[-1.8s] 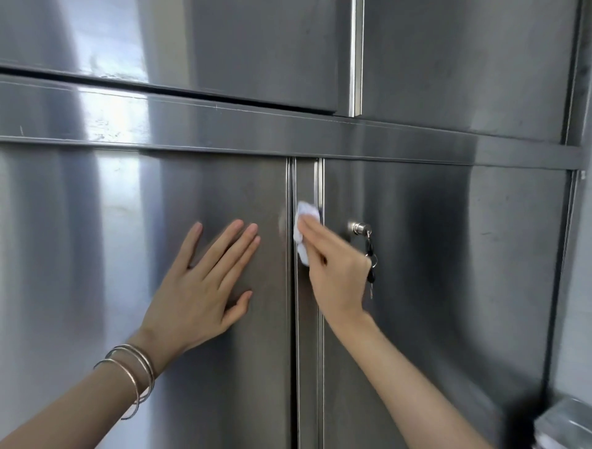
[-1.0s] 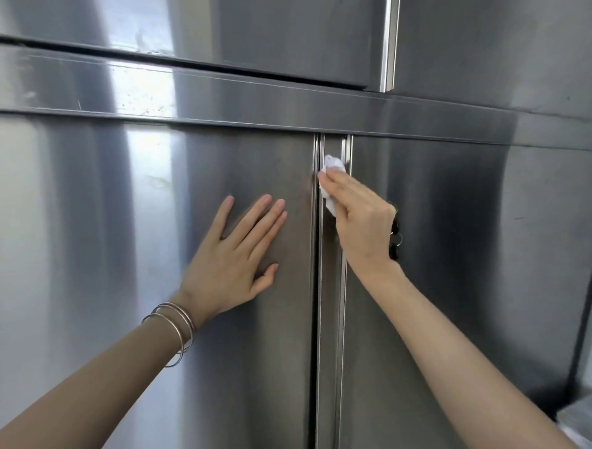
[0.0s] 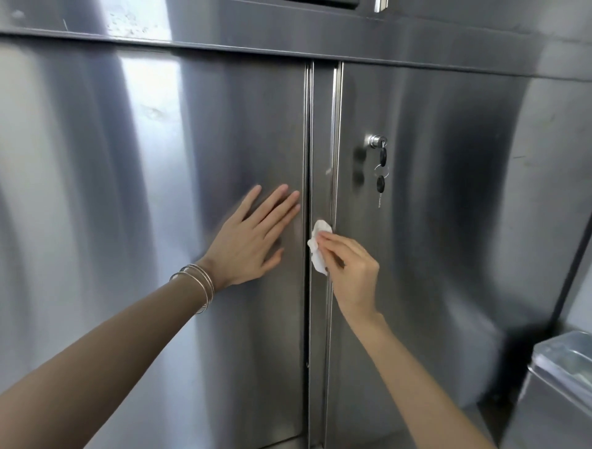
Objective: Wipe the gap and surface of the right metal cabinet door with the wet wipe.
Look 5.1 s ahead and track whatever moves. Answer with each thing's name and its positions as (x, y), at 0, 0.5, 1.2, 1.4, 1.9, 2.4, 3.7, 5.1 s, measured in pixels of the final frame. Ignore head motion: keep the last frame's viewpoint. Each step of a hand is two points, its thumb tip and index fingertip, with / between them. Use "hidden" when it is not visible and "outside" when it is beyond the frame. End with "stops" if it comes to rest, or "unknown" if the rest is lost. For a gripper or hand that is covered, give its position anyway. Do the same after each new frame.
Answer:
white wet wipe: (319, 245) (313, 251) (314, 324) (315, 344) (316, 355) (316, 386) (315, 428) (347, 302)
steel sliding cabinet door with lock: (439, 259) (439, 259) (439, 259) (439, 259) (439, 259) (439, 259) (439, 259) (401, 265)
left hand: (280, 243)/(294, 198) (285, 241)/(295, 198) (277, 303)/(293, 262) (278, 299)/(294, 261) (278, 301)/(292, 260) (303, 319)/(325, 290) (300, 316)/(326, 293) (241, 343)/(255, 313)
right hand: (325, 244)/(321, 235) (313, 249)/(315, 240) (316, 326)/(315, 314) (316, 345)/(313, 336) (319, 352)/(315, 345) (317, 384)/(315, 378) (319, 426)/(314, 429) (360, 302)/(351, 302)

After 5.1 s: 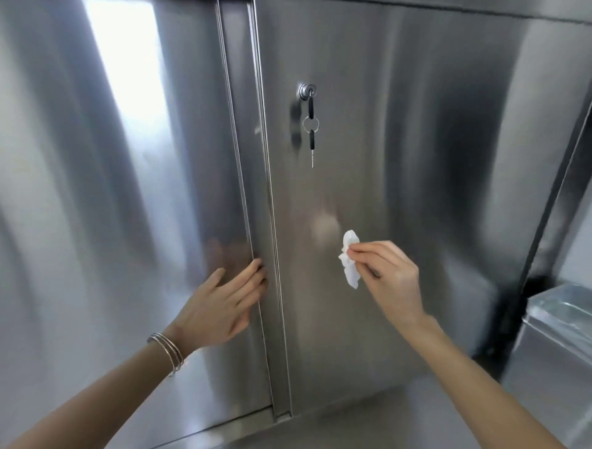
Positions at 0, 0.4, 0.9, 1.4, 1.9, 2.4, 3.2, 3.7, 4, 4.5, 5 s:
white wet wipe: (350, 257) (339, 222) (372, 207) (416, 150) (417, 132) (412, 71) (409, 51) (410, 48) (408, 89) (425, 44) (417, 53)
steel sliding cabinet door with lock: (402, 218) (329, 225) (285, 231) (237, 231) (257, 205) (269, 184) stops
left hand: (246, 304)/(259, 276) (251, 287)/(269, 251) (296, 222)/(306, 187) (254, 219)/(248, 187) (365, 143)/(377, 101) (351, 139)/(357, 100) (372, 103)/(369, 56) stops
right hand: (363, 257)/(354, 256) (353, 220)/(343, 217) (384, 208)/(374, 202) (422, 155)/(422, 141) (423, 141)/(424, 124) (415, 85)/(418, 58) (417, 50)/(410, 34) (412, 49)/(406, 36) (411, 90)/(407, 77) (431, 55)/(414, 53) (422, 63)/(415, 55)

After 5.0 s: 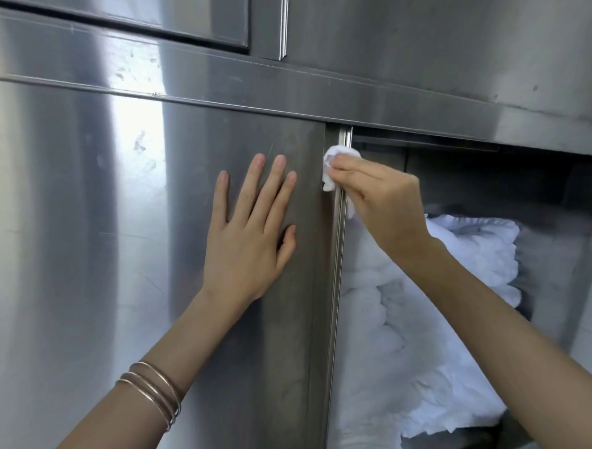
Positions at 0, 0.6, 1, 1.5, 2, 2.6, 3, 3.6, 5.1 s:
white wet wipe: (337, 169) (316, 233) (309, 282) (310, 324) (310, 343) (309, 336) (309, 371) (306, 432) (313, 443)
left hand: (286, 218)/(283, 168) (282, 216)/(276, 168) (273, 235)/(274, 186) (265, 318)/(276, 275) (266, 318)/(275, 275) (266, 317)/(276, 274) (266, 317)/(277, 274) (266, 396)/(276, 351) outside/(283, 421)
right hand: (343, 179)/(333, 170) (323, 239)/(319, 223) (309, 297)/(306, 281) (315, 322)/(306, 312) (315, 344)/(303, 336) (311, 335)/(305, 327) (311, 366)/(305, 359) (304, 424)/(300, 417) (314, 442)/(312, 431)

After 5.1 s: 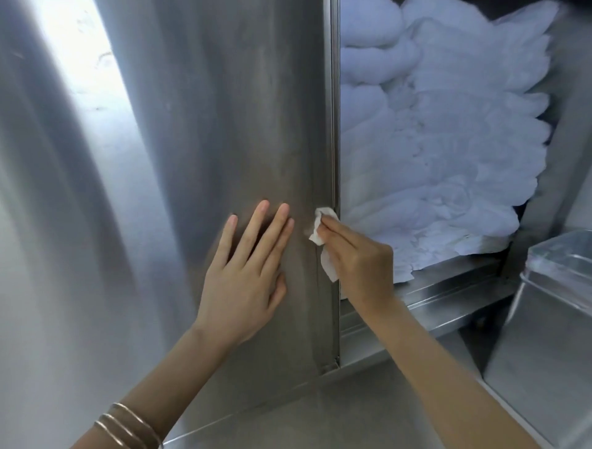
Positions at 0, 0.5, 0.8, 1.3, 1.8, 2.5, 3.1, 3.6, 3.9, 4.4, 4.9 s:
white wet wipe: (323, 238) (331, 313) (325, 278) (329, 309) (333, 375) (334, 339) (386, 330) (456, 301) (452, 277) (469, 257) (548, 245)
steel sliding cabinet door with lock: (111, 148) (111, 148) (111, 148) (111, 148) (111, 148) (111, 148) (178, 147) (228, 152) (219, 137) (253, 127) (304, 121)
left hand: (278, 263)/(285, 213) (281, 264)/(283, 213) (281, 265)/(284, 212) (279, 272)/(282, 213) (274, 311)/(286, 257) (280, 309)/(291, 256) (308, 299)/(322, 246) (333, 255)/(359, 215) (309, 250)/(342, 190) (355, 233)/(385, 183) (431, 208)/(464, 160)
right hand: (325, 238)/(320, 225) (332, 313)/(324, 311) (328, 276)/(323, 269) (330, 307)/(324, 303) (337, 390)/(325, 380) (335, 339)/(330, 332) (389, 338)/(383, 323) (456, 298)/(456, 289) (461, 264)/(446, 265) (477, 251)/(470, 248) (556, 238)/(550, 236)

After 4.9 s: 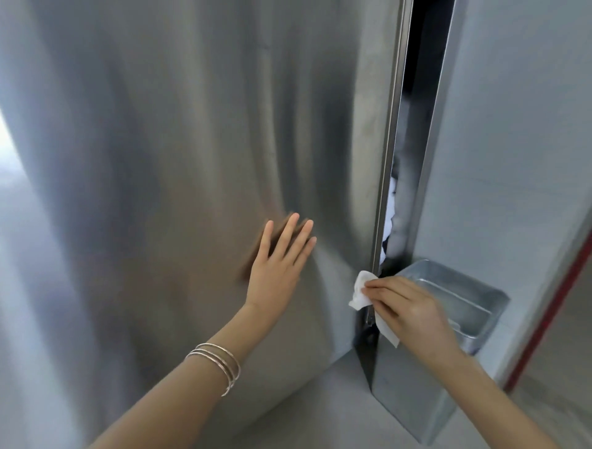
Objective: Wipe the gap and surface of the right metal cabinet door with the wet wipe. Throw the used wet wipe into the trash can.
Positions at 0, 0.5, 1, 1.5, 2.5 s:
white wet wipe: (369, 300) (387, 299) (405, 290) (491, 159) outside
steel sliding cabinet door with lock: (176, 185) (209, 179) (236, 181) (255, 100) (255, 100)
left hand: (295, 265)/(314, 227) (307, 262)/(323, 221) (321, 249)/(336, 215) (369, 183)/(367, 170) outside
right hand: (374, 294)/(369, 293) (394, 300)/(389, 296) (413, 298)/(410, 290) (506, 181)/(497, 152) outside

